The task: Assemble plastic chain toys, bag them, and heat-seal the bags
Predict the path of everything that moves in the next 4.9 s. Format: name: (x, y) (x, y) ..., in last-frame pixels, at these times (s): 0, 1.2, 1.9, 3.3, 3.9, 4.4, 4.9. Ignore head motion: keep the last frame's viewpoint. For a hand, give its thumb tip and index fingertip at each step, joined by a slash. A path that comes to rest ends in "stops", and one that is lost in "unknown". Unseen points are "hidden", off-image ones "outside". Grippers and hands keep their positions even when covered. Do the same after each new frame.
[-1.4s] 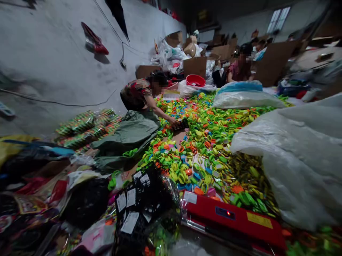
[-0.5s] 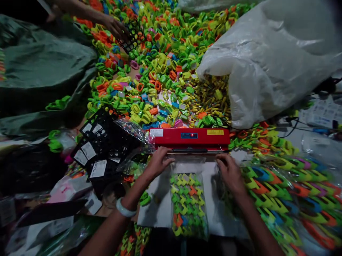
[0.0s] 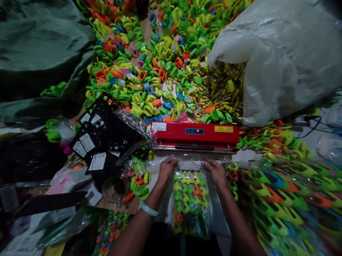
clear bag of colorful plastic toys: (191, 201) (192, 185) (192, 183) (193, 190) (192, 181) (192, 187) (214, 203)
clear plastic offcut strip: hidden hidden hidden (230, 131) (161, 138) hidden hidden
right hand: (204, 162)/(205, 161) (214, 152)/(214, 155) (212, 144)/(213, 145) (201, 148)/(199, 151) (208, 167)/(213, 162) (208, 190)/(206, 181) (237, 218)/(236, 196)

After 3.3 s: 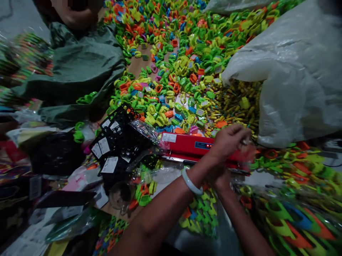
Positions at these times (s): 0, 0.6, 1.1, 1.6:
clear bag of colorful plastic toys: (201, 210) (200, 200) (201, 207) (225, 231)
clear plastic offcut strip: (246, 151) (172, 149) hidden hidden
left hand: (250, 129)/(246, 138) (167, 178)/(158, 168) (189, 212)/(187, 203) (214, 253)/(203, 217)
right hand: (212, 164)/(210, 166) (219, 187)/(225, 181) (218, 215)/(217, 203) outside/(251, 229)

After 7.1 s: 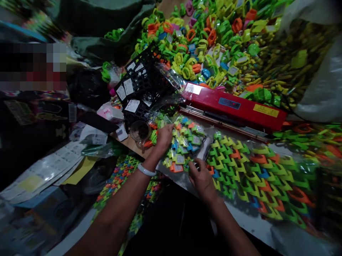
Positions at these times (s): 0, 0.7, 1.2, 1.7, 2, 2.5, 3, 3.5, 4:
left hand: (172, 125)/(174, 128) (174, 126)/(174, 129) (172, 127)/(173, 129) (171, 126)/(171, 127) (168, 126)/(169, 129) (165, 135)/(160, 129) (196, 150)/(202, 142) (195, 148)/(200, 140) (195, 147)/(201, 140)
right hand: (193, 172)/(188, 163) (194, 172)/(192, 162) (194, 162)/(195, 159) (195, 156)/(192, 158) (194, 158)/(199, 155) (194, 162)/(197, 157) (194, 163)/(192, 161) (197, 166)/(195, 162) (191, 164)/(192, 161)

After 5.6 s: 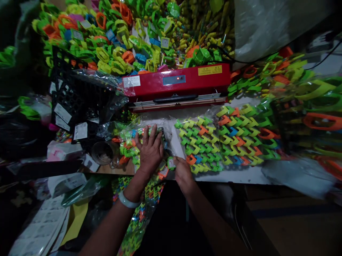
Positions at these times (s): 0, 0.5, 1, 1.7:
left hand: (162, 143)/(163, 133) (163, 143)/(163, 133) (169, 167)/(168, 162) (172, 168)/(168, 161)

